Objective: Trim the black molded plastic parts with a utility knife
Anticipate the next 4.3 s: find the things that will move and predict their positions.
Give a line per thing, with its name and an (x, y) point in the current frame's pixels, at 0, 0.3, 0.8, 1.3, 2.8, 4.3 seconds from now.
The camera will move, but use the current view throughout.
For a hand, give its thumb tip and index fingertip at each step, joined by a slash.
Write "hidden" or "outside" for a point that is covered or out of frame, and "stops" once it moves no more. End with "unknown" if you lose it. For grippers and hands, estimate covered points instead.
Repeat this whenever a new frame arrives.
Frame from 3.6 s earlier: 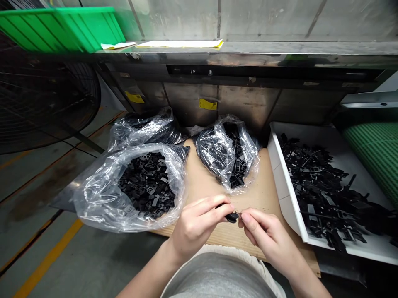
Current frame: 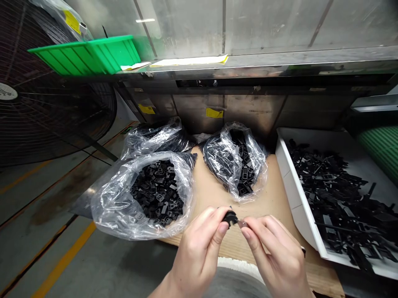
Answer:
utility knife: (245, 225) (250, 215) (256, 221) (267, 221) (265, 233) (251, 247)
short black plastic clip: (230, 218) (230, 217) (230, 215) (231, 215) (240, 224) (234, 216)
left hand: (223, 227)/(238, 217) (222, 223)/(238, 215) (225, 218)/(239, 217) (227, 213)/(239, 217) (240, 232)/(242, 222) (236, 229)/(241, 213)
right hand: (251, 232)/(242, 223) (253, 224)/(243, 218) (242, 215)/(236, 218) (247, 216)/(245, 215) (250, 219)/(247, 232) (246, 225)/(238, 246)

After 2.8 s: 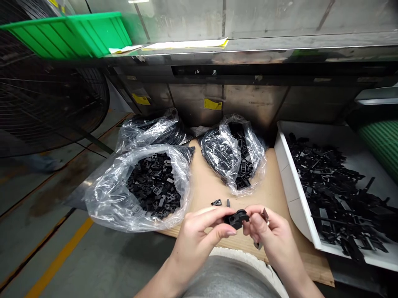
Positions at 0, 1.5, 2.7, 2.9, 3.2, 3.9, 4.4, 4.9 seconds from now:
utility knife: (262, 228) (247, 241) (242, 221) (245, 222) (253, 227) (238, 225) (249, 215) (250, 219)
short black plastic clip: (237, 219) (231, 211) (226, 210) (227, 209) (227, 210) (212, 211) (212, 216) (194, 186)
left hand: (236, 227)/(239, 217) (232, 224)/(238, 208) (227, 223)/(231, 204) (226, 221)/(232, 204) (227, 223)/(234, 208) (212, 220)/(215, 205) (203, 213)/(216, 214) (181, 190)/(188, 186)
right hand: (247, 213)/(243, 226) (242, 220)/(234, 240) (236, 223)/(233, 219) (235, 223)/(234, 220) (238, 213)/(236, 203) (224, 203)/(226, 217) (234, 216)/(231, 200) (247, 212)/(235, 206)

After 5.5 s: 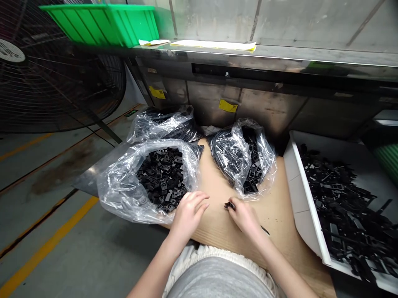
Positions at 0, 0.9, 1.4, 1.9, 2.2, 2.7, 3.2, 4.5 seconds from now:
utility knife: (262, 228) (266, 234) (262, 237) (260, 226) (259, 226) (291, 244) (277, 243) (286, 253)
short black plastic clip: (229, 205) (253, 221) (253, 225) (253, 226) (252, 225) (240, 210) (260, 221) (255, 230)
left hand: (209, 204)/(214, 198) (255, 230)/(258, 226) (252, 231)/(258, 229) (249, 229)/(257, 225) (248, 228)/(257, 223) (244, 217)/(246, 209) (257, 226)/(260, 211) (256, 237)/(264, 232)
right hand: (227, 206)/(228, 204) (267, 241)/(253, 230) (266, 239)/(254, 230) (264, 228)/(260, 246) (262, 226)/(262, 246) (276, 216)/(266, 222) (258, 225)/(250, 215) (266, 242)/(257, 246)

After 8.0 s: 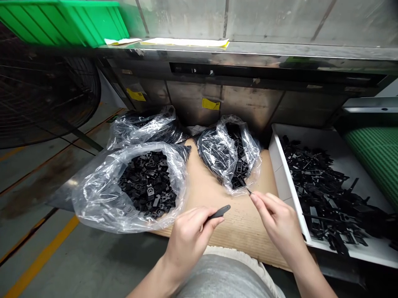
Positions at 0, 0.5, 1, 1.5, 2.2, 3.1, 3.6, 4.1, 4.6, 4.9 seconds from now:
utility knife: (251, 194) (257, 227) (256, 233) (237, 213) (238, 219) (237, 225) (238, 221) (244, 216) (251, 231) (247, 228)
long black slotted plastic lever: (219, 213) (234, 215) (231, 210) (216, 212) (224, 211) (222, 216) (225, 216) (221, 215) (227, 225) (227, 229)
left hand: (220, 219)/(224, 218) (223, 211)/(231, 210) (226, 207)/(225, 197) (219, 201)/(226, 208) (219, 206)/(224, 217) (224, 206)/(224, 225) (221, 211)/(228, 221) (217, 207)/(222, 222) (228, 209)/(227, 229) (228, 212)/(230, 234)
right hand: (252, 199)/(246, 199) (242, 215)/(239, 226) (238, 223)/(231, 219) (244, 220)/(232, 213) (245, 225)/(234, 221) (243, 230)/(233, 228) (243, 229)/(234, 226) (245, 214)/(236, 220) (235, 218)/(231, 220) (232, 206)/(234, 218)

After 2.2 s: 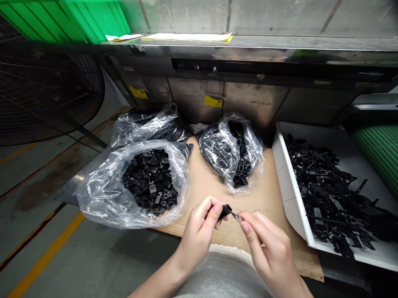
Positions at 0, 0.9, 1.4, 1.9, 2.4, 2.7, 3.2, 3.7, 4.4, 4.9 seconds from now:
utility knife: (239, 219) (238, 225) (239, 221) (245, 216) (253, 232) (248, 228) (249, 217) (241, 217) (241, 217) (238, 219)
long black slotted plastic lever: (224, 212) (223, 218) (225, 218) (220, 216) (225, 225) (226, 228) (222, 211) (226, 214) stops
left hand: (220, 205)/(225, 217) (225, 205)/(225, 224) (222, 210)/(229, 221) (218, 206)/(223, 221) (229, 209)/(228, 229) (229, 212)/(231, 233) (228, 211)/(233, 208) (224, 211)/(236, 215) (224, 214)/(236, 218) (225, 217)/(238, 212)
right hand: (246, 225)/(236, 221) (244, 230)/(234, 228) (244, 229)/(235, 226) (247, 213)/(237, 219) (236, 218)/(232, 220) (233, 206)/(236, 218) (253, 223)/(241, 216) (246, 224)/(237, 220) (246, 224)/(236, 220) (238, 223)/(237, 241)

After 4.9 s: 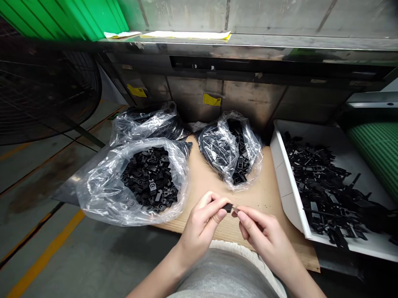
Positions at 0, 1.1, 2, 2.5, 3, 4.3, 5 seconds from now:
utility knife: (238, 212) (265, 248) (249, 224) outside outside (267, 221) (234, 219)
long black slotted plastic lever: (228, 208) (226, 201) (154, 168) hidden hidden hidden hidden
black plastic branched sprue: hidden hidden hidden outside (387, 100) (251, 199) (259, 205)
short black plastic clip: hidden hidden hidden hidden hidden (205, 201) (220, 209)
left hand: (225, 210)/(238, 205) (224, 206)/(233, 198) (164, 169)/(163, 164) unknown
right hand: (238, 215)/(237, 233) (239, 203)/(237, 211) (243, 198)/(241, 199) outside outside/(380, 101) (258, 214)/(256, 210) (239, 227)/(229, 217)

